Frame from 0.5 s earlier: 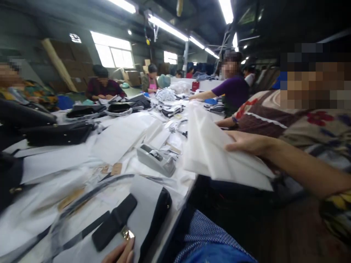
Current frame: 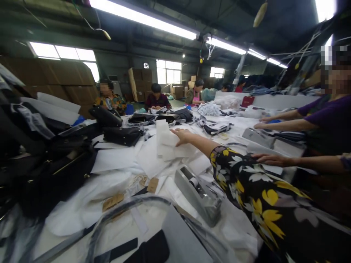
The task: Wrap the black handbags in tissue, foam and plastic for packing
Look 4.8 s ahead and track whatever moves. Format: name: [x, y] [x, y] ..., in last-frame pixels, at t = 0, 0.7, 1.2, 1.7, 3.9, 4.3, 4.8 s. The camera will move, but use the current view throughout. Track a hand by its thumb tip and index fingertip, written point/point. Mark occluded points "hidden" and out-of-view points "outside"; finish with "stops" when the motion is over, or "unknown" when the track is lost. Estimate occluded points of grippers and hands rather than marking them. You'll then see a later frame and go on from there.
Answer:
black handbag with tissue wrap: [154, 247] outside outside outside outside outside outside
stack of white foam pads: [174, 141] [175, 156] stops
flat white foam pad: hidden [152, 149] outside outside outside outside outside
long rolled white foam strip: hidden hidden hidden hidden [116, 115] outside outside
right hand: [176, 145]/[170, 130] [172, 152]/[162, 144] outside outside [131, 147]/[125, 146] outside outside

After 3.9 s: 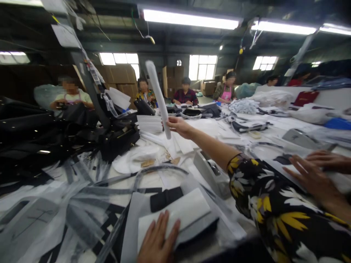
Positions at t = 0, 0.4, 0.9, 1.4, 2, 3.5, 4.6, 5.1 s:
black handbag with tissue wrap: [167, 212] [164, 209] [163, 208] [164, 209] [164, 208] [149, 191] [152, 194] [152, 189]
flat white foam pad: [174, 216] [175, 211] [179, 208] [173, 213] [176, 213] [165, 187] [168, 190] [166, 188]
long rolled white foam strip: [159, 99] outside outside [185, 260] hidden hidden hidden hidden
left hand: [164, 240]/[179, 222] [165, 236]/[177, 217] [168, 235]/[178, 215] [171, 241]/[179, 220] [180, 236]/[188, 215] [148, 223]/[137, 202] [149, 225]/[138, 203] [148, 224]/[135, 203]
right hand: [165, 122]/[161, 122] [236, 250]/[222, 240] [224, 254]/[210, 245] [211, 240]/[200, 236] [208, 240]/[196, 237] [203, 194]/[199, 185] [220, 213]/[215, 199] [217, 194]/[217, 197]

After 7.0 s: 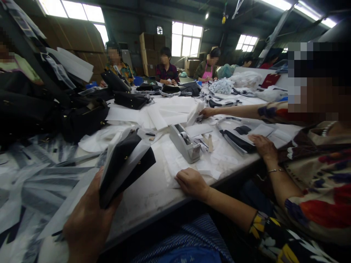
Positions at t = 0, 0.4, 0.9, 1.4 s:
small translucent wrapping piece: [174, 178] [173, 173] [170, 171] [169, 171]
right hand: [176, 178]/[179, 182] [179, 176]/[175, 178] [176, 172]/[172, 172] [172, 170]/[172, 170]

